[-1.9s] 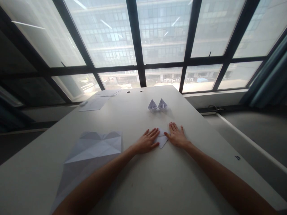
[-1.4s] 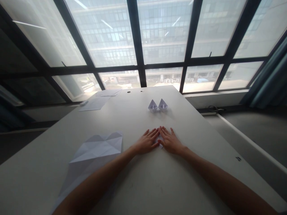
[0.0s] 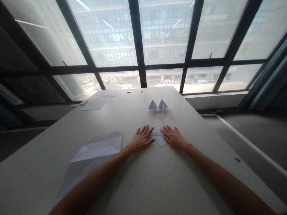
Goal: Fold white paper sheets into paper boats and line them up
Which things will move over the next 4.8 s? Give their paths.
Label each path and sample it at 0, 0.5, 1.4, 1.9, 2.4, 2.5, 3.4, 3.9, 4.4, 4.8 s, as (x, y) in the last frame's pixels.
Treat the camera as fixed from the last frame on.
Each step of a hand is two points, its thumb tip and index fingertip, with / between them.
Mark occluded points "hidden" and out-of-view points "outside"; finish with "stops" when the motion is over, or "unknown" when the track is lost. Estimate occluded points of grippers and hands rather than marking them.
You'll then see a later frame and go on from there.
left hand: (155, 140)/(154, 128) (155, 141)/(154, 127) (159, 141)/(160, 133) (158, 140)/(160, 134) (156, 137)/(156, 127) (155, 136)/(156, 130) (154, 134)/(156, 134) (154, 135)/(159, 132) (160, 145)/(160, 132) (159, 144)/(159, 132)
right hand: (164, 137)/(161, 130) (165, 137)/(161, 130) (163, 135)/(162, 130) (164, 136)/(166, 131) (163, 136)/(165, 136) (163, 135)/(164, 136) (163, 134)/(162, 132) (165, 134)/(161, 130) (161, 138)/(158, 131) (159, 138)/(162, 129)

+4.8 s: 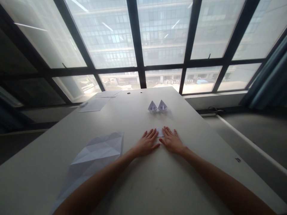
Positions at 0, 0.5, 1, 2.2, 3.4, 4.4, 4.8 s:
white folded paper boat: (160, 133) (161, 133) (159, 135) (160, 133) (158, 133) (159, 141) (159, 143)
left hand: (160, 145)/(159, 132) (160, 145)/(159, 132) (156, 139)/(157, 134) (155, 135)/(158, 131) (159, 137)/(158, 131) (160, 138)/(157, 141) (160, 137)/(156, 142)
right hand: (160, 139)/(162, 129) (164, 135)/(168, 126) (164, 136)/(167, 126) (163, 135)/(162, 131) (160, 137)/(158, 129) (160, 137)/(165, 140) (160, 136)/(166, 140)

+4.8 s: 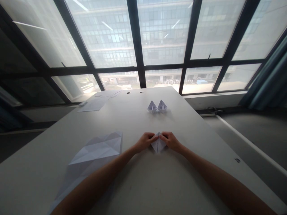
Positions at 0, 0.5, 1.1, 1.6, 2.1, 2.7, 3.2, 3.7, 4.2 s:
white folded paper boat: (158, 143) (157, 137) (157, 141) (158, 141) (158, 139) (158, 139) (158, 133) (156, 128) (154, 134)
left hand: (159, 137)/(155, 142) (159, 138)/(158, 136) (160, 140)/(158, 141) (158, 137)/(158, 141) (157, 134)/(158, 140) (157, 133)/(156, 140) (153, 130)/(156, 132) (145, 125)/(148, 124) (154, 133)/(154, 132)
right hand: (159, 136)/(165, 140) (158, 139)/(160, 140) (159, 137)/(163, 141) (159, 137)/(164, 141) (160, 134)/(164, 140) (160, 133)/(162, 139) (164, 129)/(165, 136) (166, 129)/(166, 129) (159, 139)/(159, 141)

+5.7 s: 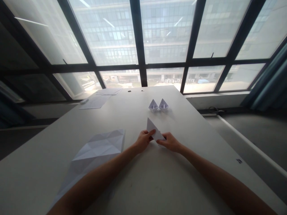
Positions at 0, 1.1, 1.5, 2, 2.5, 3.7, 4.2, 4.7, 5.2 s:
white folded paper boat: (155, 131) (154, 133) (154, 133) (157, 129) (154, 128) (159, 136) stops
left hand: (155, 130)/(156, 131) (149, 125)/(150, 126) (142, 121)/(145, 120) (157, 130)/(158, 129) (155, 129)/(156, 126) (157, 134)/(158, 137) (157, 134)/(158, 137) (155, 136)/(157, 132) (154, 131)/(155, 127)
right hand: (158, 142)/(160, 144) (159, 143)/(159, 146) (160, 143)/(160, 145) (161, 139)/(160, 140) (156, 138)/(159, 140) (162, 133)/(163, 138) (163, 134)/(165, 138) (164, 137)/(163, 134) (167, 131)/(167, 127)

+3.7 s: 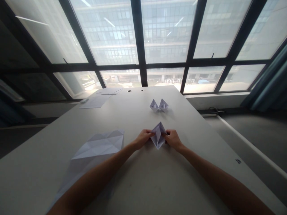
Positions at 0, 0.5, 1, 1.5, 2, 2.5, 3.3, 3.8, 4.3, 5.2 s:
white folded paper boat: (159, 136) (159, 136) (159, 135) (160, 136) (158, 135) (156, 128) (144, 108) stops
left hand: (157, 134)/(157, 137) (157, 134)/(157, 137) (155, 136)/(157, 132) (153, 131)/(154, 127) (148, 127)/(150, 126) (145, 127)/(145, 125) (146, 128)/(146, 126) (146, 129)/(146, 126) (146, 127)/(147, 126) (149, 127)/(150, 125)
right hand: (161, 133)/(163, 138) (162, 134)/(164, 138) (164, 137)/(162, 134) (166, 131)/(167, 127) (158, 133)/(162, 136) (156, 125)/(157, 128) (142, 107)/(145, 104) (151, 99)/(153, 99) (155, 110)/(155, 110) (160, 123)/(159, 122)

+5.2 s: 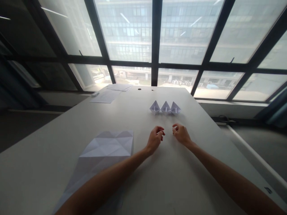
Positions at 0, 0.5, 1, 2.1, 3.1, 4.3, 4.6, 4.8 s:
creased white paper sheet: (103, 161) (113, 161) (154, 158) (172, 158) stops
left hand: (163, 132)/(164, 130) (126, 148)/(131, 143) (157, 160)/(159, 145) (169, 144)/(169, 134) unknown
right hand: (173, 128)/(172, 127) (172, 138)/(169, 138) (175, 138)/(169, 135) (170, 139)/(172, 130) (181, 138)/(179, 123) (180, 139)/(176, 125) stops

